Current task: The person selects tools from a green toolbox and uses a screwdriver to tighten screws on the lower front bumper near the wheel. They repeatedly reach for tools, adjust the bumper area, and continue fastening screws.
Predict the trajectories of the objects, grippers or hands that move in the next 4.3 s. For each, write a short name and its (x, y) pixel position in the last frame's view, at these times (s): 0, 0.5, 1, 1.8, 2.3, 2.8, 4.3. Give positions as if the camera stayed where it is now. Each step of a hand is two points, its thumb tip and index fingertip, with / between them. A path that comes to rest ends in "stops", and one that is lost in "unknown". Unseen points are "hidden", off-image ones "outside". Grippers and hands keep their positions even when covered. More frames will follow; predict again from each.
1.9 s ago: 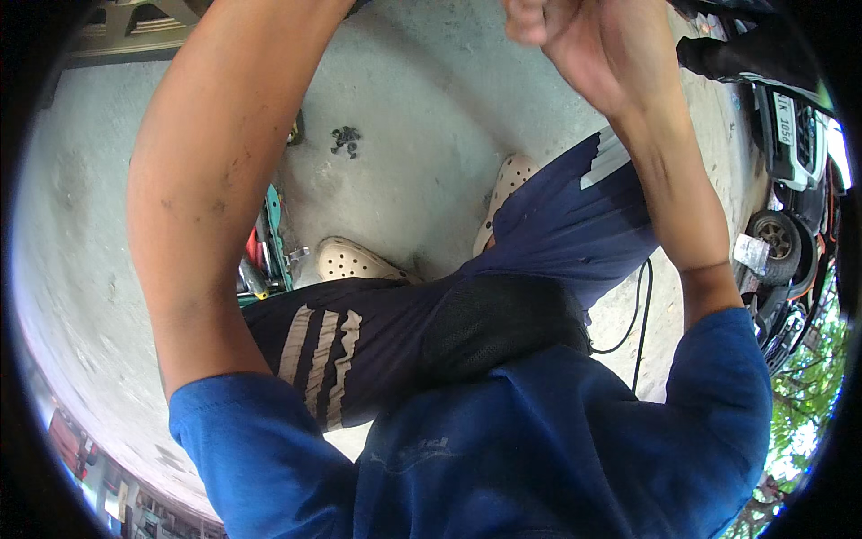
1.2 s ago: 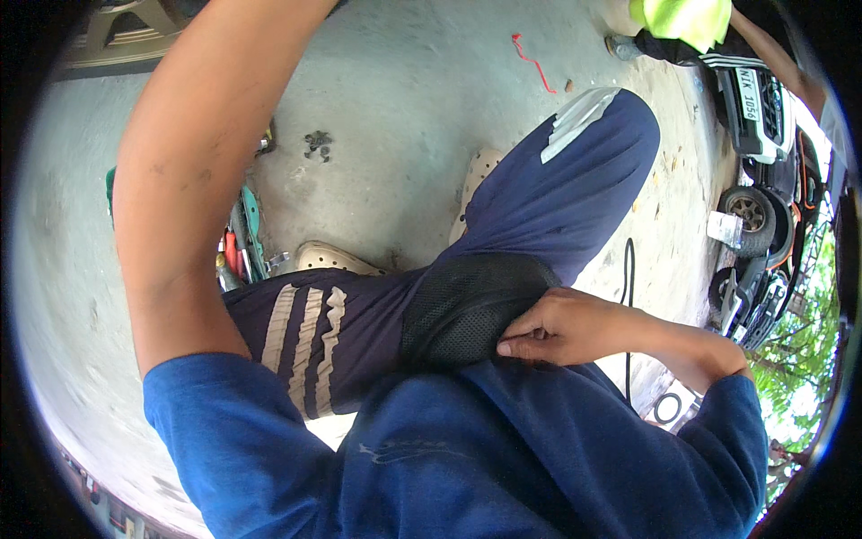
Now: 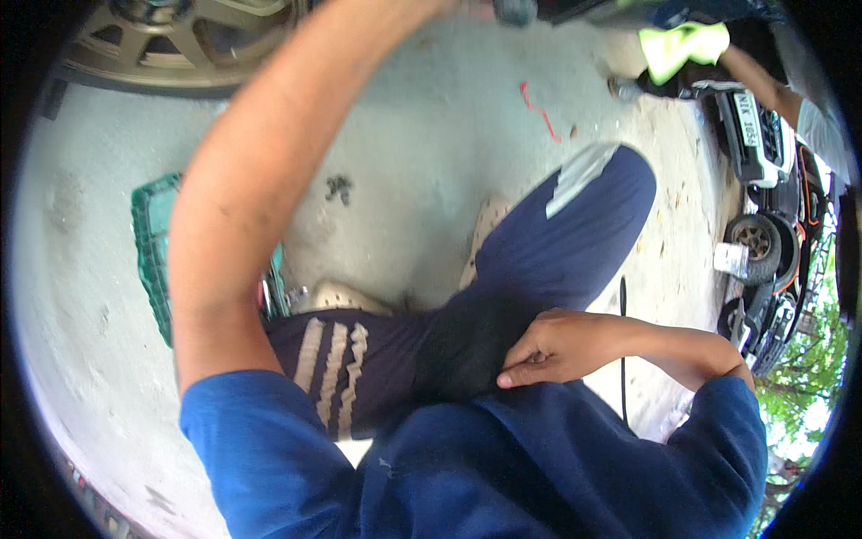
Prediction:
ratchet driver with dark grey handle: (513, 11) (495, 7) (494, 15) (476, 58) (510, 4) (506, 34) (539, 55)
left hand: outside outside outside outside/(508, 1) outside outside outside/(526, 5)
right hand: (497, 372)/(513, 377) outside/(457, 9) outside (489, 52)/(451, 62) outside (542, 17)/(478, 15) (574, 42)/(523, 31)

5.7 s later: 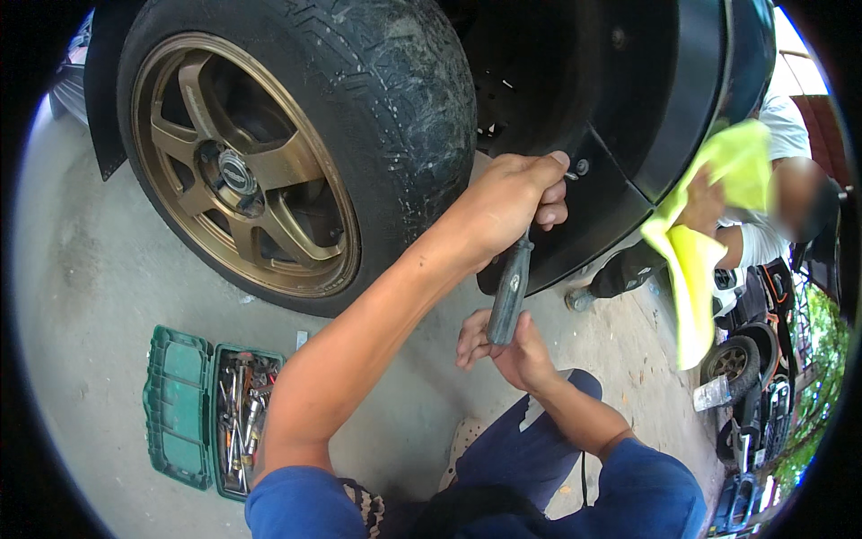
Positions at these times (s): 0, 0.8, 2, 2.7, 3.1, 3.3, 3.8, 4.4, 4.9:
ratchet driver with dark grey handle: (513, 276) (511, 254) (463, 262) (523, 260) (507, 267) (499, 265) (477, 260) (522, 279) (560, 285)
left hand: (564, 153)/(545, 194) (556, 141)/(539, 181) (519, 141)/(511, 168) (575, 147)/(554, 188) (568, 164)/(549, 189) (571, 173)/(550, 183) (558, 145)/(549, 199) (551, 160)/(545, 208) (544, 177)/(551, 193)
right hand: (528, 310)/(461, 317) (523, 292)/(469, 276) (499, 256)/(616, 222) (521, 252)/(641, 221) (521, 253)/(643, 227) unknown

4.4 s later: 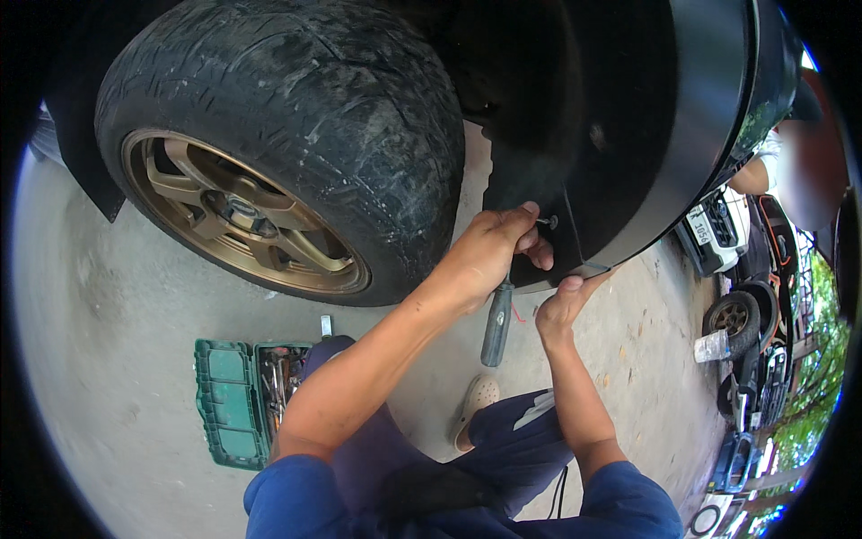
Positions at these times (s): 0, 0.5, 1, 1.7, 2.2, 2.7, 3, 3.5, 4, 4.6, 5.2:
ratchet driver with dark grey handle: (501, 310) (532, 312) (569, 299) (484, 306) (508, 317) (519, 324) (513, 323) (504, 321) (506, 322) (537, 322) (548, 314)
left hand: (532, 199)/(523, 248) (525, 211)/(529, 236) (529, 213)/(544, 227) (541, 221)/(521, 256) (532, 207)/(527, 255) (545, 211)/(537, 259) (545, 232)/(522, 235) (539, 208)/(527, 255) (539, 202)/(528, 249) (533, 211)/(541, 228) (537, 219)/(546, 230)
right hand: (569, 280)/(625, 246) (578, 282)/(629, 235) (568, 281)/(598, 234) (575, 289)/(619, 246) (574, 293)/(615, 247) (573, 296)/(606, 251) (573, 296)/(615, 255) (574, 292)/(616, 245) (571, 296)/(612, 246) (562, 286)/(600, 237) (561, 285)/(601, 240)

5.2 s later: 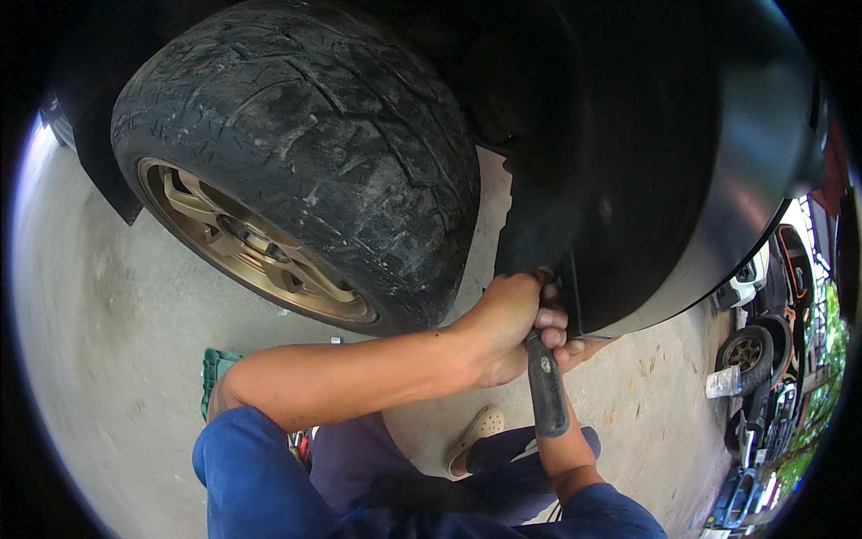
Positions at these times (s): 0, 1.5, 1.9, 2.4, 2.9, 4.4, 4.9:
ratchet driver with dark grey handle: (544, 373) (499, 338) (498, 346) (496, 357) hidden (276, 417) (279, 421)
left hand: (544, 275)/(551, 290) (543, 264)/(524, 307) (544, 279)/(523, 290) (539, 261)/(523, 305) (382, 363)/(395, 383) (304, 457)/(304, 442) (281, 452)/(280, 442)
right hand: (563, 341)/(612, 291) (567, 344)/(631, 296) (564, 346)/(634, 296) (572, 341)/(640, 295) (597, 314)/(645, 295) (582, 310)/(658, 264) (591, 310)/(662, 265)

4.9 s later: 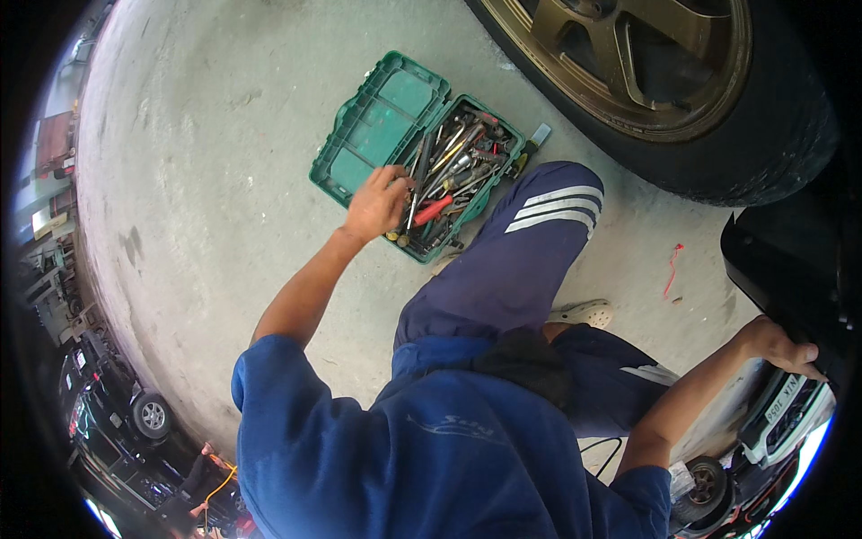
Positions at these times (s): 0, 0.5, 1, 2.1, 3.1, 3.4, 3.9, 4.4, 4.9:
stubby black and orange screwdriver: hidden hidden hidden hidden hidden hidden hidden (420, 230) (798, 270)
left hand: (404, 201)/(413, 189) (396, 219)/(382, 192) (413, 249)/(411, 237) (413, 257)/(414, 223) (415, 234)/(414, 220) (425, 223)/(422, 222) (422, 222)/(418, 226) (422, 232)/(417, 219) (779, 282)/(804, 248)

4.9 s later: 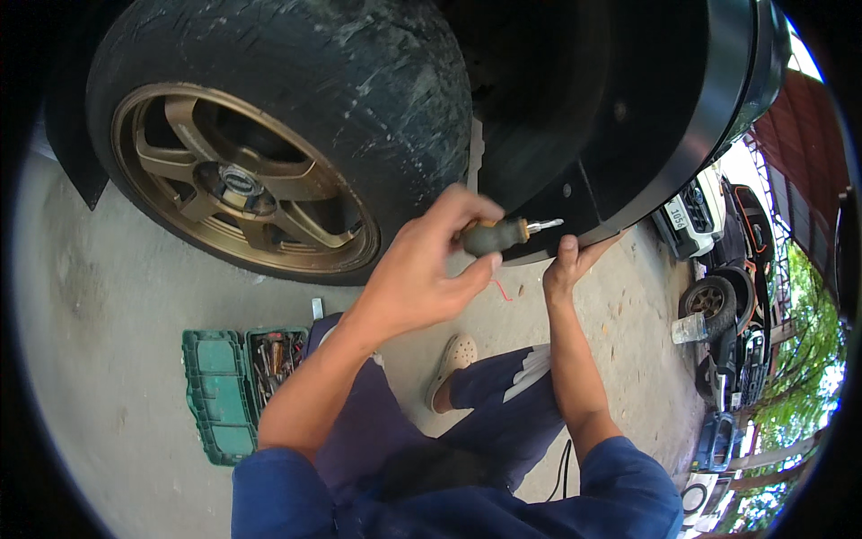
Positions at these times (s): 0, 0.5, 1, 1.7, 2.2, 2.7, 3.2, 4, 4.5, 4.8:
stubby black and orange screwdriver: (501, 234) (531, 188) (532, 190) (524, 184) (515, 201) (531, 200) (518, 196) (517, 203) (521, 198) hidden
left hand: (491, 265)/(494, 214) (514, 204)/(519, 176) (516, 204)/(522, 178) (547, 197)/(541, 196) (552, 191)/(546, 204) (546, 204)/(534, 200) (555, 191)/(547, 213) (551, 194)/(540, 222) (555, 189)/(534, 211) (548, 191)/(532, 195)
right hand: (564, 237)/(630, 210) (559, 239)/(624, 216) (558, 239)/(624, 216) (553, 239)/(622, 219) (552, 239)/(620, 218) (550, 242)/(618, 225) (547, 238)/(620, 222) (571, 257)/(620, 219) (573, 245)/(626, 212) (574, 247)/(624, 214)

